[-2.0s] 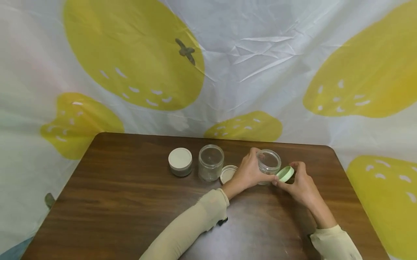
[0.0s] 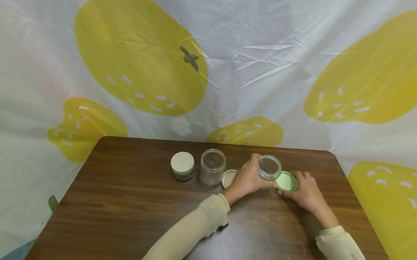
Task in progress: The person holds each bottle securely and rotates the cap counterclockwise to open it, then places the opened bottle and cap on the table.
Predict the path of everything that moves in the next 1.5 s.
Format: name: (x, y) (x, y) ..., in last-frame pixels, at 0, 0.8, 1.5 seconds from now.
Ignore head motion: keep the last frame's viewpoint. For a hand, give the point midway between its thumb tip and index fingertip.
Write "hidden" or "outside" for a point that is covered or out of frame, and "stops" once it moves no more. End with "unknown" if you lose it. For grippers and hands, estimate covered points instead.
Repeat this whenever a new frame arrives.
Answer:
left hand: (268, 168) (267, 165) (259, 151)
right hand: (283, 180) (282, 177) (298, 161)

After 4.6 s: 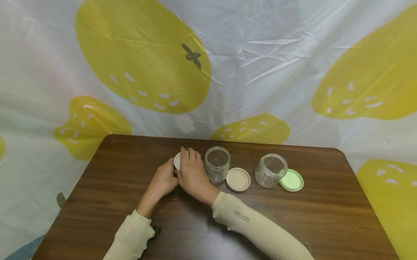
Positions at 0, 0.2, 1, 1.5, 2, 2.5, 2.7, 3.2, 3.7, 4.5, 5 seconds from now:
small clear jar: (184, 170) (181, 171) (195, 193) (210, 202) (227, 209) (237, 206) (238, 204) (237, 203) (236, 203) (234, 205) (233, 205)
white screw lid: (184, 162) (182, 162) (201, 188) (220, 201) (236, 209) (245, 204) (246, 200) (244, 198) (243, 198) (242, 200) (241, 202)
left hand: (182, 165) (180, 165) (202, 188) (222, 205) (237, 210) (241, 204) (242, 199) (239, 196) stops
right hand: (184, 157) (181, 158) (199, 184) (215, 195) (228, 201) (240, 194) (242, 188) (243, 189) (242, 188) (237, 189) (236, 194)

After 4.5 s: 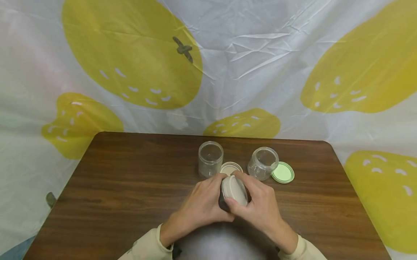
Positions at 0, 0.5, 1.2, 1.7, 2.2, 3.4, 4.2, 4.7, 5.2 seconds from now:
right hand: (230, 182) (229, 187) (231, 186) (241, 182) (240, 189) (234, 182) (239, 190) (237, 190) (234, 187)

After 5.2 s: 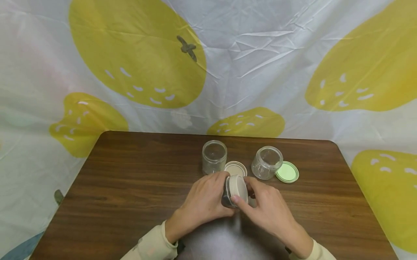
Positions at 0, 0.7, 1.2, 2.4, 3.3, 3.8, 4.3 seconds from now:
small clear jar: (229, 194) (226, 193) (225, 192) (224, 193) (223, 193) (222, 191) (212, 185)
left hand: (232, 190) (230, 187) (231, 189) (230, 189) (231, 192) (228, 188) (217, 183)

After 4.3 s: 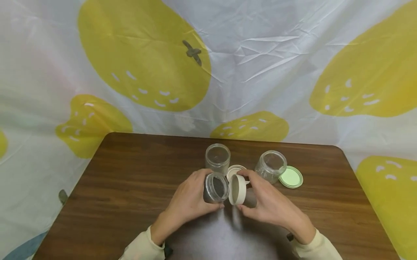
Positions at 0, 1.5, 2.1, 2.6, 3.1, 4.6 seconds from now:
small clear jar: (215, 188) (169, 165) (167, 163) (168, 164) (169, 165) (169, 167)
white screw lid: (238, 190) (189, 180) (186, 174) (188, 176) (188, 178) (187, 185)
left hand: (220, 186) (177, 162) (175, 160) (175, 160) stops
right hand: (238, 186) (193, 176) (190, 171) (193, 174) (194, 176) (195, 183)

